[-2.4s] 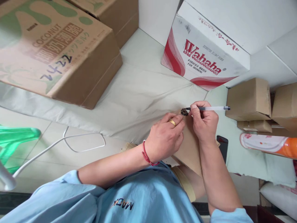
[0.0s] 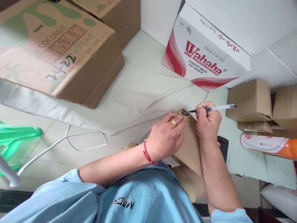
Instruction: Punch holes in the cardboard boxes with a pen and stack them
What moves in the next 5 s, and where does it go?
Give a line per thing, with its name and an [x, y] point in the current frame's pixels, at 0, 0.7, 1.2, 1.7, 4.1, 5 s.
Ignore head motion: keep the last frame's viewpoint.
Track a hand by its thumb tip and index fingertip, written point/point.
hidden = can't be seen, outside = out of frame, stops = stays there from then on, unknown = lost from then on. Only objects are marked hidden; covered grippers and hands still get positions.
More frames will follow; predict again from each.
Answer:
black gel pen with clear barrel: [213, 108] [210, 110] [211, 110] [230, 132] hidden hidden
small plain cardboard box: [191, 144] [190, 144] [191, 145] [195, 146] [202, 143] [202, 143]
black smartphone: [223, 149] [223, 149] [223, 149] [223, 149] [208, 150] hidden
left hand: [181, 129]/[185, 126] [181, 129]/[185, 126] [181, 128]/[185, 126] [181, 134]/[184, 128] [178, 165]/[185, 162] [169, 152]/[168, 141]
right hand: [199, 107]/[196, 112] [195, 107]/[193, 114] [196, 107]/[193, 113] [225, 128]/[225, 138] [192, 160]/[219, 152] unknown

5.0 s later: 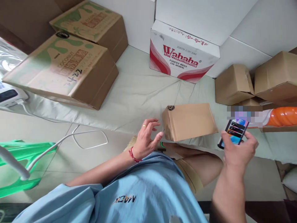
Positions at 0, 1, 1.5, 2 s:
small plain cardboard box: [189, 122] [189, 122] [206, 114] [215, 91]
left hand: [162, 133]/[161, 126] [168, 125]/[166, 112] [170, 116]/[170, 111] [150, 119]/[150, 116]

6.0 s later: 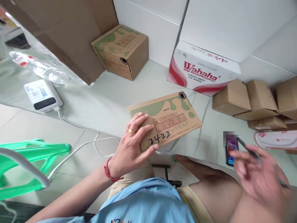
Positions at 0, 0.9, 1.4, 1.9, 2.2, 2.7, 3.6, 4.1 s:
black gel pen with clear barrel: [260, 160] [237, 162] [238, 142] hidden hidden hidden hidden hidden
green-printed coconut box marked 2422: [166, 121] [191, 138] [193, 135] [192, 135] [191, 135] [188, 126] [186, 126] [190, 140]
left hand: [157, 144]/[155, 128] [162, 157]/[169, 129] [163, 145]/[161, 132] [160, 151]/[156, 152] [165, 147]/[165, 157] [155, 138]/[160, 134] [121, 142]/[141, 133] [157, 189]/[166, 156]
right hand: [264, 156]/[243, 151] [230, 150]/[230, 144] [231, 143]/[234, 138] unknown

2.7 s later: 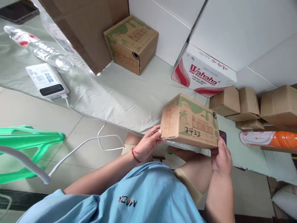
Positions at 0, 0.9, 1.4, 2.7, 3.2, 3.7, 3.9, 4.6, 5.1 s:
black gel pen with clear barrel: hidden hidden hidden hidden hidden [208, 130] [205, 130] [205, 135] [228, 129]
green-printed coconut box marked 2422: [190, 122] [191, 122] [193, 133] [184, 134] [187, 137] [165, 133] [168, 125] [168, 121] [168, 121]
left hand: [164, 130]/[165, 127] [144, 130]/[155, 124] [173, 166]/[181, 142] [150, 133]/[149, 115] [165, 140]/[159, 123] [147, 114]/[141, 125] [149, 116]/[146, 114] [196, 145]/[196, 128] [191, 152]/[198, 128]
right hand: [220, 139]/[216, 133] [230, 159]/[225, 140] [218, 152]/[219, 141] [221, 148]/[216, 134] [231, 146]/[208, 142] [205, 141]/[195, 135] [204, 129]/[201, 128] [208, 133]/[208, 130] [229, 125]/[218, 128]

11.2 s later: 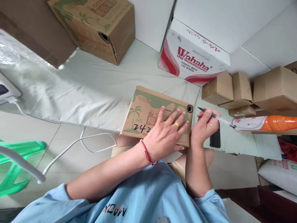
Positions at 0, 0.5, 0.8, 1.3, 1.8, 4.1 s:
black gel pen with clear barrel: [217, 117] [202, 129] stops
green-printed coconut box marked 2422: [157, 116] [157, 116] [157, 116] [157, 116] [157, 116] [164, 115]
left hand: [184, 145]/[188, 123] [181, 145]/[187, 125] [180, 145]/[186, 124] [179, 144]/[186, 123] [182, 144]/[186, 122] [144, 126]/[138, 107]
right hand: [211, 109]/[204, 110] [200, 126]/[200, 131] [212, 133]/[224, 135] [205, 135]/[215, 136] [202, 138]/[208, 133] [194, 124]/[182, 118]

